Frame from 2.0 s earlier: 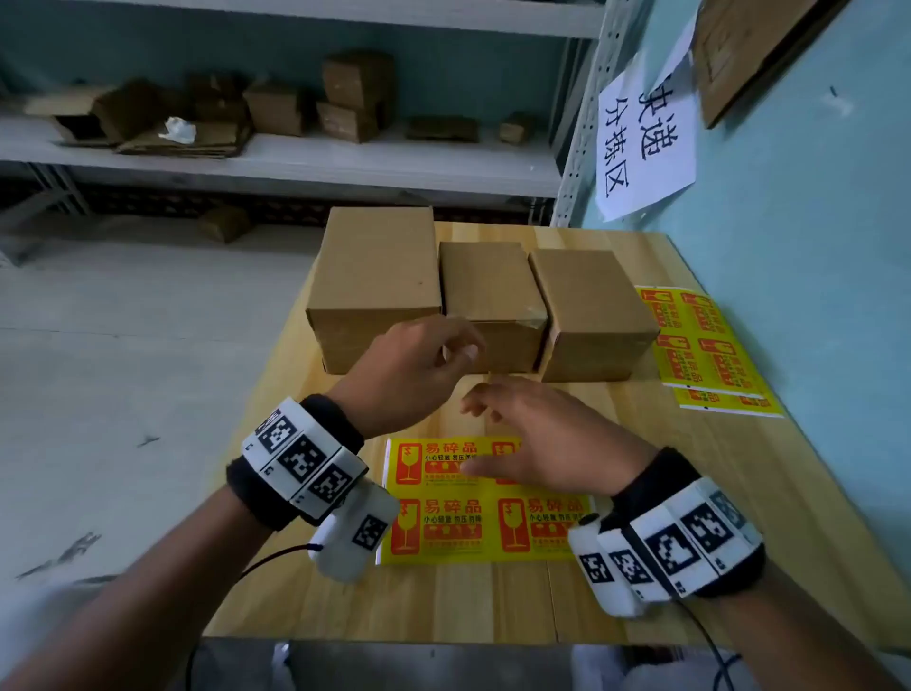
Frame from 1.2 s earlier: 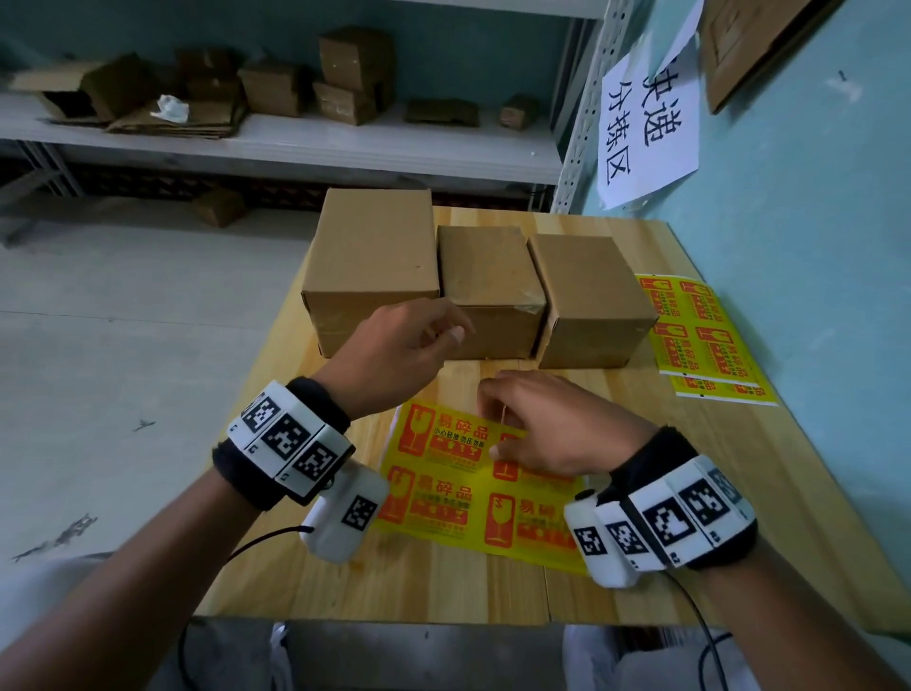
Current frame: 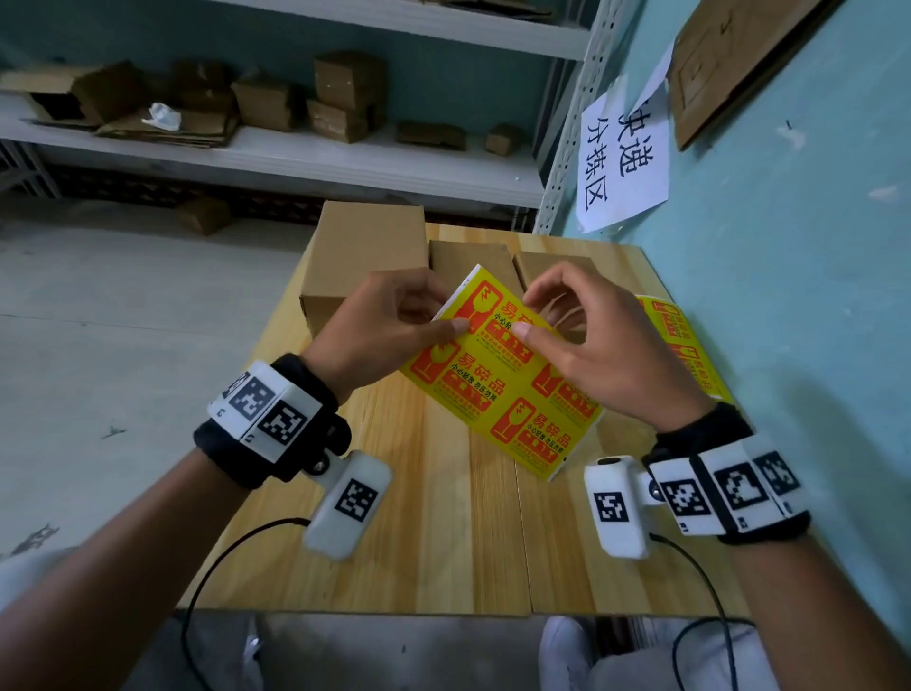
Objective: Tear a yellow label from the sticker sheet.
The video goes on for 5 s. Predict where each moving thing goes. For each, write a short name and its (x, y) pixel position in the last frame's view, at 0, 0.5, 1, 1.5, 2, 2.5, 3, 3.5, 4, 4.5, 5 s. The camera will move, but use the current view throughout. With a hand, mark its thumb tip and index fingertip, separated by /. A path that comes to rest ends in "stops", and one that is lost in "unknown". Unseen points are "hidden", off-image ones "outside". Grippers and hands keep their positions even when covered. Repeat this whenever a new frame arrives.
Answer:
yellow sticker sheet: (510, 373) (509, 322) (515, 316) (519, 324) (526, 331) (527, 332) (520, 332) (517, 328) (520, 328) (529, 323) (547, 320)
left hand: (468, 318)/(467, 315) (503, 271)/(486, 269) (511, 266)/(497, 266) (516, 273)/(506, 273) (504, 281)/(514, 269) (511, 280)/(517, 273) (519, 273)/(518, 273) (522, 271)/(519, 272) (521, 272)/(521, 272) (513, 273)/(520, 260) (520, 271)/(530, 278)
right hand: (515, 324)/(528, 303) (507, 286)/(522, 280) (509, 287)/(525, 273) (506, 295)/(532, 280) (513, 294)/(535, 275) (516, 294)/(530, 277) (526, 286)/(528, 280) (532, 278)/(529, 282) (539, 274)/(534, 283) (523, 295)/(539, 238) (568, 252)/(558, 222)

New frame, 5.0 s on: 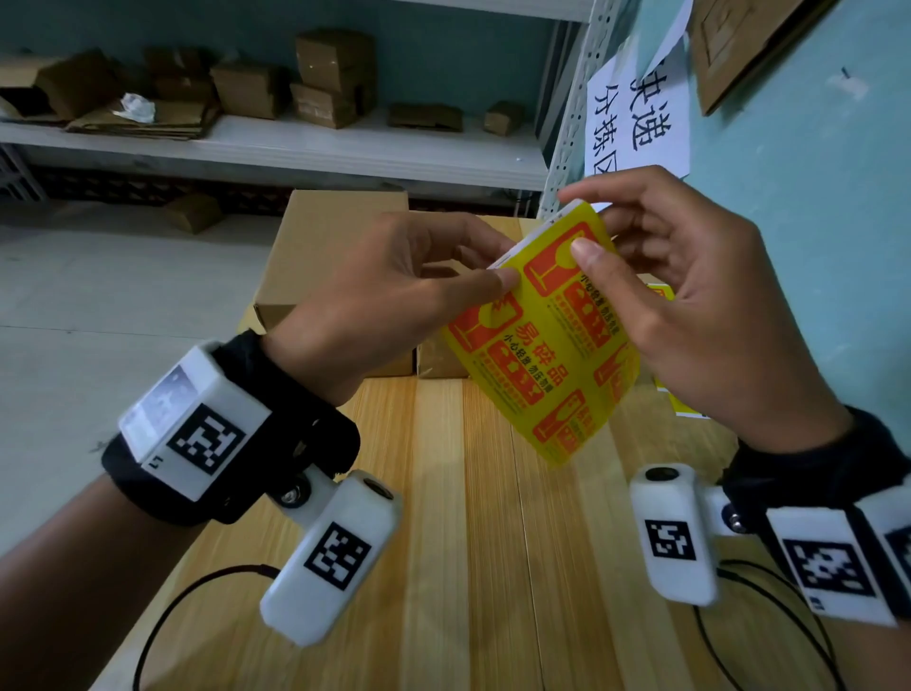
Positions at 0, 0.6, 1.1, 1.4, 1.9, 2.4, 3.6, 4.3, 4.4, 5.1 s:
yellow sticker sheet: (552, 336) (588, 355) (581, 356) (593, 350) (598, 344) (588, 347) (558, 355) (497, 366) stops
left hand: (516, 269)/(529, 277) (525, 291)/(541, 306) (531, 286)/(539, 304) (520, 288)/(546, 293) (532, 292)/(549, 290) (537, 288)/(549, 290) (521, 288)/(526, 298) (518, 274)/(514, 284) (517, 275)/(514, 282) (531, 291)/(529, 287)
right hand: (579, 240)/(565, 200) (583, 229)/(572, 193) (587, 229)/(576, 193) (596, 224)/(588, 188) (605, 219)/(599, 181) (602, 226)/(594, 191) (570, 256)/(570, 229) (533, 282)/(544, 281) (533, 281)/(540, 283) (541, 278)/(543, 302)

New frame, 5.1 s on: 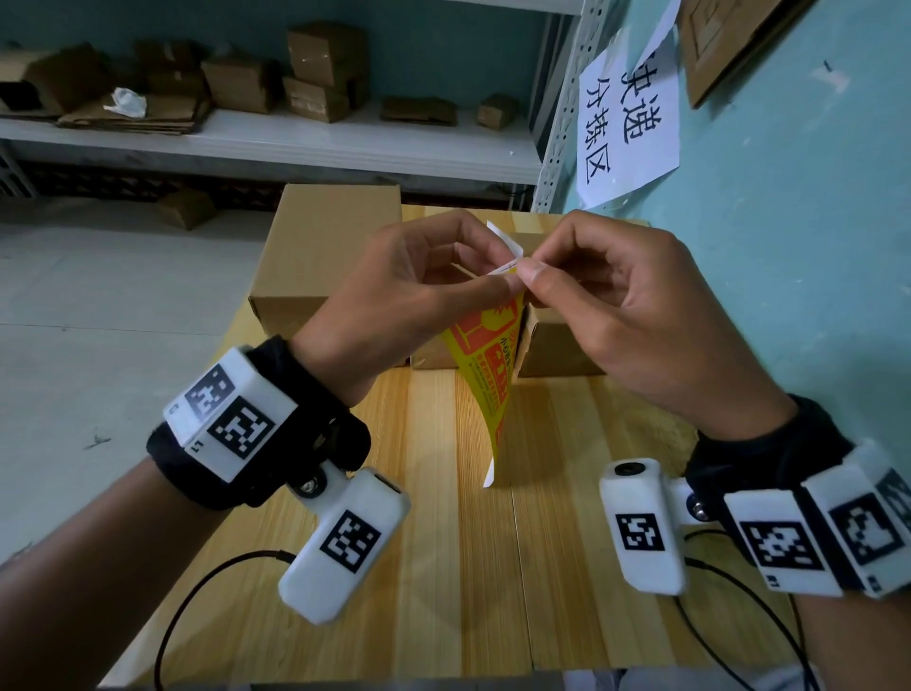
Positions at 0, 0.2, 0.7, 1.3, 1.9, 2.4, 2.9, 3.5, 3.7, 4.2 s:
yellow sticker sheet: (488, 349) (490, 350) (487, 360) (524, 373) (530, 355) (529, 352) (532, 350) (535, 324) (533, 299) (528, 333)
left hand: (516, 280)/(514, 276) (523, 283)/(517, 278) (519, 262)/(518, 275) (508, 264)/(531, 287) (500, 298)/(509, 286) (500, 267)/(516, 276) (501, 267)/(529, 275) (510, 240)/(535, 244) (511, 224)/(536, 228) (486, 282)/(491, 274)
right hand: (525, 268)/(528, 290) (531, 268)/(528, 288) (532, 265)/(535, 280) (521, 277)/(523, 287) (509, 285)/(515, 288) (508, 281)/(515, 284) (514, 281)/(522, 283) (528, 256)/(537, 261) (536, 243)/(545, 248) (493, 303)/(505, 307)

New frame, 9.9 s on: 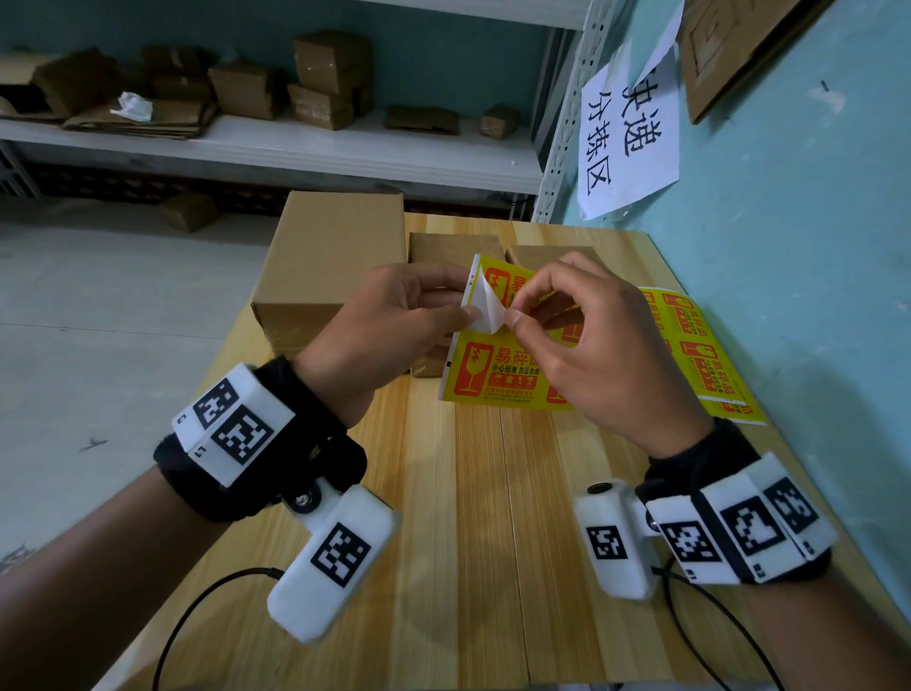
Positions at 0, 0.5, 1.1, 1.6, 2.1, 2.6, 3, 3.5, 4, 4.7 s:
left hand: (476, 307)/(504, 296) (475, 305)/(503, 292) (476, 305)/(503, 290) (473, 306)/(500, 291) (469, 300)/(489, 300) (469, 297)/(472, 292) (475, 297)/(489, 290) (466, 281)/(453, 289) (459, 280)/(447, 286) (457, 279)/(438, 280)

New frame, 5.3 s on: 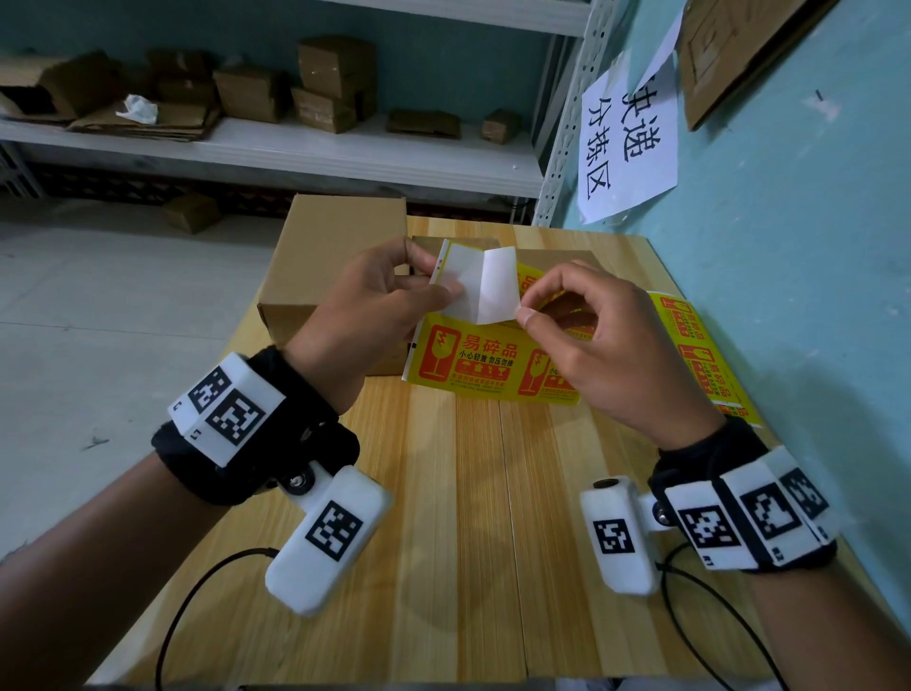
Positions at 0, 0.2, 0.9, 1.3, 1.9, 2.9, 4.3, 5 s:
left hand: (454, 278)/(436, 279) (452, 278)/(437, 279) (449, 272)/(433, 275) (447, 270)/(431, 273) (444, 267)/(429, 270) (441, 264)/(425, 265) (431, 272)/(416, 271) (452, 296)/(462, 285)
right hand: (523, 310)/(525, 314) (524, 309)/(527, 313) (531, 305)/(533, 309) (534, 304)/(535, 310) (537, 305)/(539, 307) (542, 302)/(544, 305) (549, 300)/(552, 306) (534, 305)/(536, 311)

